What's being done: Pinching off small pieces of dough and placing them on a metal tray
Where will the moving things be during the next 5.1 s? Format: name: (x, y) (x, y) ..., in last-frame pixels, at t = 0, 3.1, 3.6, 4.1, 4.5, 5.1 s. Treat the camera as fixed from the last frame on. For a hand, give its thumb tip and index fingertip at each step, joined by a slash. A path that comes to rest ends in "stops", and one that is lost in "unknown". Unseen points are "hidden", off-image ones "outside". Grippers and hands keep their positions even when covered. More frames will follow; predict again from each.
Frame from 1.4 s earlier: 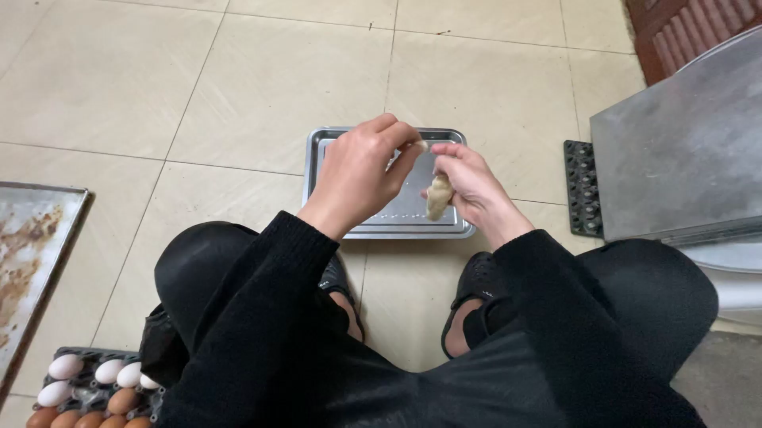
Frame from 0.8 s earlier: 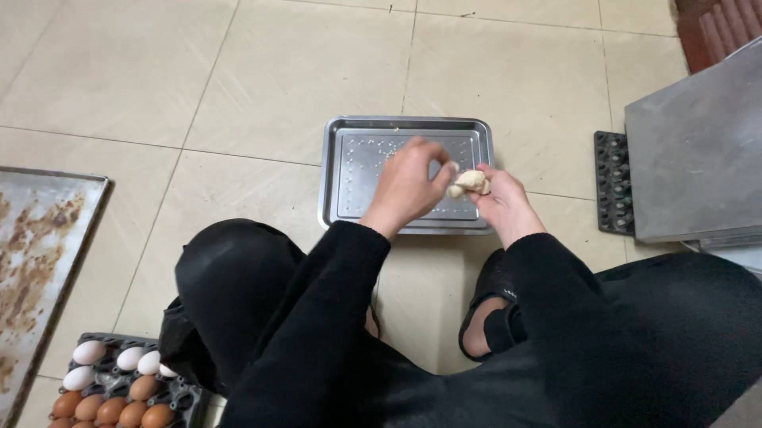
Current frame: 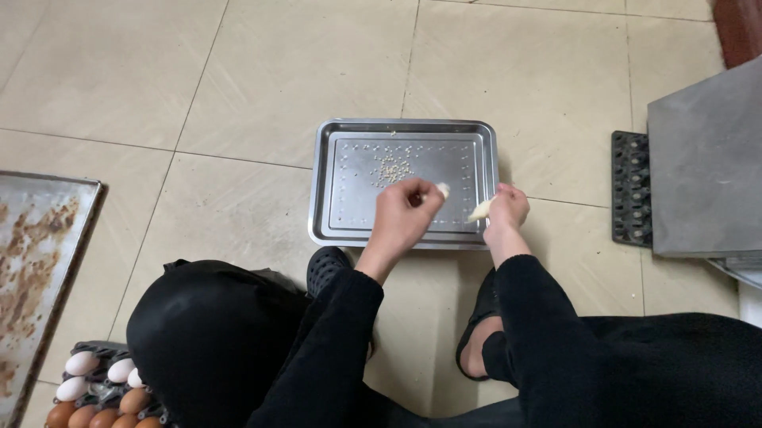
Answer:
large lump of pale dough: (481, 210) (462, 221) stops
small piece of pale dough: (441, 191) hidden hidden hidden (492, 145) (490, 171)
left hand: (438, 195)/(439, 199) (397, 141)/(408, 138) (418, 129)/(406, 140) (473, 166)/(473, 164) (451, 136)/(445, 138) (459, 139)/(461, 140)

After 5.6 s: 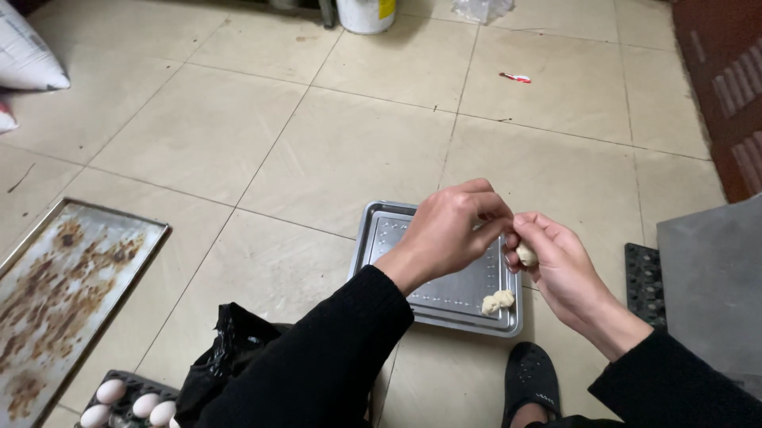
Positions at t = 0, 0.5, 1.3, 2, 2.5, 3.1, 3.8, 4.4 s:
small piece of pale dough: (525, 253) (521, 245) (526, 256) (507, 250) (508, 252) (515, 251) (512, 254) (507, 254)
left hand: (502, 224)/(502, 224) (479, 187)/(465, 201) (465, 185)/(444, 206) (431, 183)/(433, 188) (480, 220)/(482, 223) (469, 189)/(455, 201) (461, 188)/(445, 204) (470, 218)/(482, 207)
right hand: (516, 219)/(507, 225) (520, 206)/(507, 219) (514, 218)/(502, 214) (499, 211)/(484, 215) (495, 214)/(480, 215) (504, 208)/(495, 227) (498, 212)/(483, 222) (484, 223)/(483, 217)

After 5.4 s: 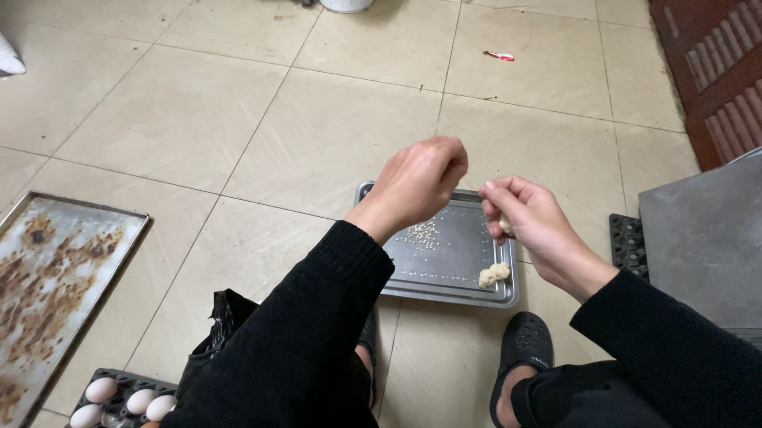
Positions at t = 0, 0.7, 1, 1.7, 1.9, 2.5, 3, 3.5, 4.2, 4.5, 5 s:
left hand: (460, 167)/(453, 174) (455, 169)/(459, 165) (481, 183)/(485, 176) (466, 163)/(453, 176) (460, 164)/(455, 177) (461, 181)/(470, 169) (476, 187)/(473, 189) (464, 171)/(460, 179) (468, 162)/(445, 186) (461, 190)/(470, 174) (467, 187)/(469, 187)
right hand: (488, 183)/(483, 196) (498, 174)/(483, 192) (491, 173)/(480, 193) (500, 169)/(490, 197) (489, 178)/(490, 189) (489, 178)/(481, 196) (485, 184)/(480, 197) (488, 178)/(482, 200) (501, 168)/(486, 202) (481, 184)/(478, 196) (478, 184)/(473, 199)

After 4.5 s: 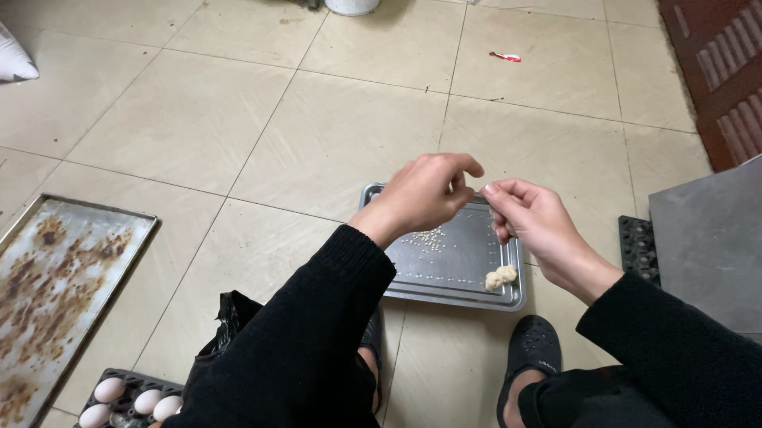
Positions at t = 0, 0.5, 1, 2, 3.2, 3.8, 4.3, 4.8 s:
left hand: (467, 191)/(476, 176) (473, 188)/(475, 189) (462, 164)/(453, 175) (454, 174)/(461, 173) (466, 152)/(456, 170) (464, 160)/(461, 175) (449, 168)/(457, 153) (478, 189)/(479, 188)
right hand: (487, 185)/(484, 198) (484, 185)/(479, 200) (503, 172)/(493, 199) (499, 173)/(491, 201) (495, 176)/(486, 204) (487, 193)/(480, 186) (493, 180)/(484, 201) (490, 184)/(482, 196)

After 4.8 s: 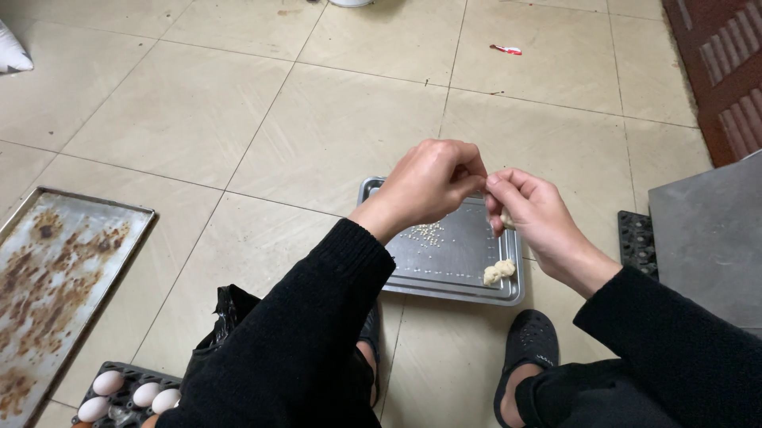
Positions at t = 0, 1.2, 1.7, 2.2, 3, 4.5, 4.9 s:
left hand: (478, 183)/(479, 182) (464, 151)/(446, 174) (464, 189)/(473, 175) (476, 187)/(475, 187) (468, 156)/(446, 180) (457, 168)/(451, 181) (443, 163)/(437, 174)

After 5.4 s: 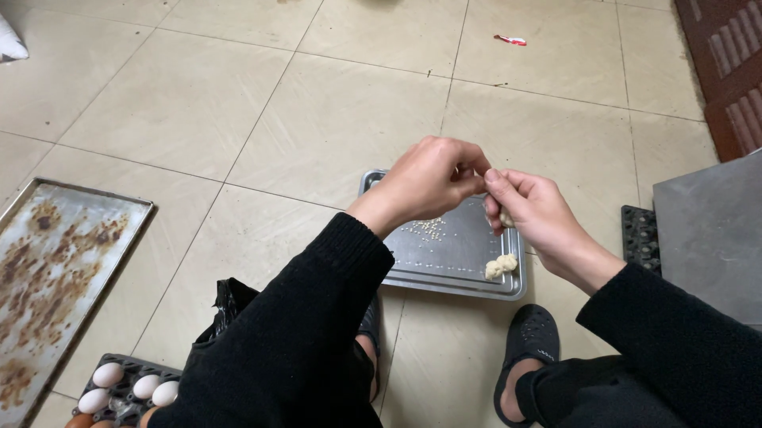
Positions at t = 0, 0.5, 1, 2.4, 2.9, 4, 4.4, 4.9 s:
left hand: (478, 182)/(486, 180) (464, 150)/(452, 159) (464, 151)/(446, 169) (464, 154)/(459, 167) (475, 150)/(456, 174) (479, 180)/(480, 178) (475, 159)/(475, 164) (467, 153)/(457, 167)
right hand: (486, 172)/(479, 198) (487, 174)/(481, 201) (490, 168)/(481, 199) (492, 166)/(487, 184) (502, 158)/(491, 198) (489, 169)/(480, 186) (496, 170)/(489, 186) (492, 171)/(486, 185)

